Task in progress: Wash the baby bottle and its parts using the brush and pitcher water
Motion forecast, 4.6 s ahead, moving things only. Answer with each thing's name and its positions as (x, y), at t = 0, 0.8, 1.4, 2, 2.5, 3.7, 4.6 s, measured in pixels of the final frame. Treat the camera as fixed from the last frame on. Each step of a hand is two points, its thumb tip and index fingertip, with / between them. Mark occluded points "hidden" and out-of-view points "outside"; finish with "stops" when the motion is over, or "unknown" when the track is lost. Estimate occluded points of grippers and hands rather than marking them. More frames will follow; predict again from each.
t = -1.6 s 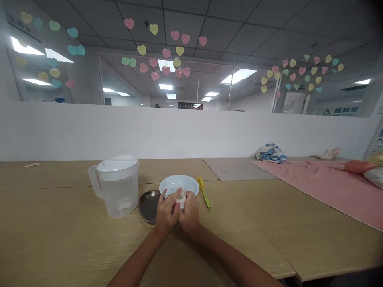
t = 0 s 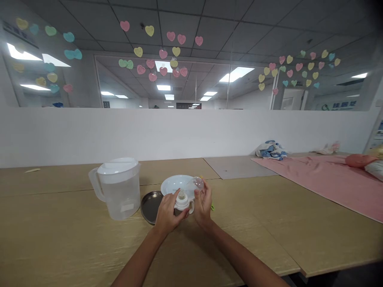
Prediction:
white bottle collar ring: (182, 202) (182, 202) (182, 201) (183, 200) (183, 201) (200, 182) (209, 175)
clear silicone nipple: (182, 195) (182, 194) (182, 194) (182, 192) (183, 194) (200, 185) (209, 176)
right hand: (196, 190)/(202, 179) (191, 194)/(186, 183) (191, 191)/(188, 185) (182, 204)/(183, 189) (205, 184)/(205, 177) (196, 188)/(202, 181) (204, 180)/(212, 173)

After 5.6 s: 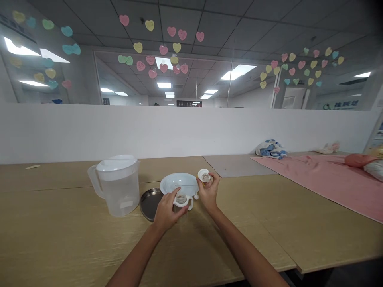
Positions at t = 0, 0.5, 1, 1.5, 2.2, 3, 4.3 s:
white bottle collar ring: (204, 175) (203, 174) (192, 182) (190, 186) (190, 185) (191, 183) (194, 181)
clear silicone nipple: (205, 178) (208, 174) (197, 180) (194, 183) (193, 182) (192, 182) hidden
left hand: (186, 206)/(180, 188) (186, 206)/(180, 189) (186, 206)/(181, 189) (185, 206)/(180, 189) (186, 206)/(182, 190) (174, 196)/(178, 192) (185, 207)/(181, 189)
right hand: (199, 179)/(209, 174) (200, 178)/(207, 172) (190, 185)/(194, 181) (189, 187)/(190, 184) unknown

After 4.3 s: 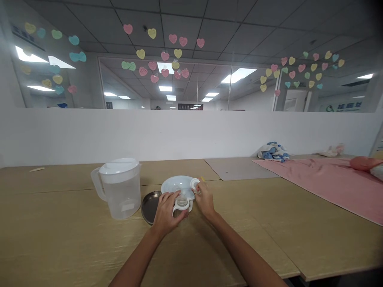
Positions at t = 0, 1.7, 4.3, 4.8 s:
white bottle collar ring: (194, 184) hidden (186, 194) (186, 194)
left hand: (185, 210)/(182, 192) (140, 191)/(111, 190) (148, 191)/(132, 188) (164, 195)/(160, 186)
right hand: (196, 190)/(196, 192) (190, 194)/(189, 190) unknown

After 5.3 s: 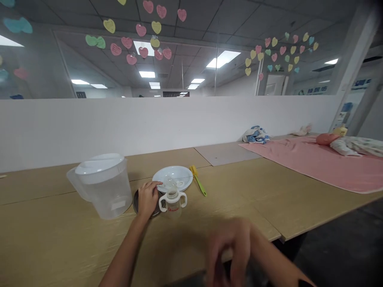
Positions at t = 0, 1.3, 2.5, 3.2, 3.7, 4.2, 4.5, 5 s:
clear silicone nipple: hidden (157, 182) (141, 175) (149, 188) hidden hidden hidden hidden
yellow sponge brush with green handle: (199, 181) (180, 174) (187, 171) (188, 173) (185, 174) (183, 175) (181, 179) (183, 174)
left hand: (156, 188)/(163, 184) (163, 182)/(160, 180) (142, 180)/(140, 179) (155, 189)/(150, 191) (152, 191)/(151, 196) (162, 185)/(162, 182) (166, 187)/(167, 187) (166, 187)/(166, 186)

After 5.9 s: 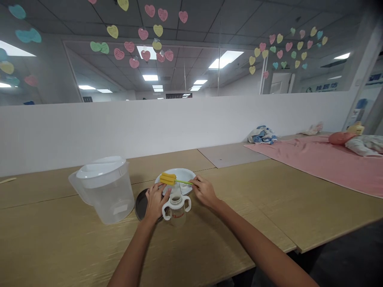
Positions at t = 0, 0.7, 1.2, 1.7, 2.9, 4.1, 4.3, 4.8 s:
clear dome bottle cap: (168, 189) (169, 187) (168, 188) (156, 183) (149, 191) (142, 197) stops
yellow sponge brush with green handle: (178, 182) (185, 178) (181, 181) (178, 179) (187, 172) (190, 175) (189, 176) (184, 180)
left hand: (168, 189)/(168, 187) (169, 190)/(169, 191) (169, 190)/(168, 190) (162, 184)/(152, 176) (150, 192)/(150, 182) (171, 186)/(174, 185) (170, 183)/(172, 185) (154, 188)/(155, 187)
right hand: (193, 185)/(188, 183) (199, 183)/(191, 180) (198, 184)/(189, 182) (199, 186)/(191, 183) (207, 183)/(199, 179) (208, 183)/(199, 177) (208, 183)/(200, 179) (206, 185)/(198, 182)

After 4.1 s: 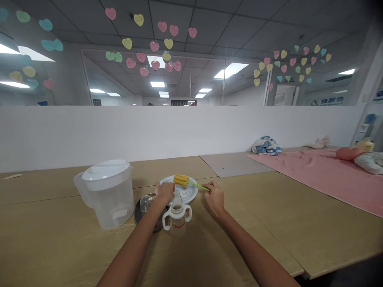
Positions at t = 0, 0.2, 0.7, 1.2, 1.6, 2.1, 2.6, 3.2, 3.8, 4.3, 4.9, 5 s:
white bottle collar ring: (185, 194) (185, 194) (185, 194) (185, 194) (185, 194) (185, 194) (185, 194) (185, 194) (172, 199) stops
yellow sponge brush with green handle: (191, 183) (190, 184) (185, 188) (187, 187) (188, 186) (188, 185) (190, 184) (195, 187) (187, 194) stops
thin bottle straw with white tip: hidden hidden (153, 189) (153, 200) (153, 209) (154, 216) (154, 221) (154, 221) hidden hidden hidden hidden
left hand: (172, 193)/(175, 192) (171, 190)/(173, 192) (155, 194)/(155, 194) (153, 200)/(154, 200) (149, 197)/(149, 197) (149, 205)/(151, 207) (151, 203)/(154, 203) (153, 203)/(155, 205) (166, 203)/(169, 199) (169, 203)/(171, 197) stops

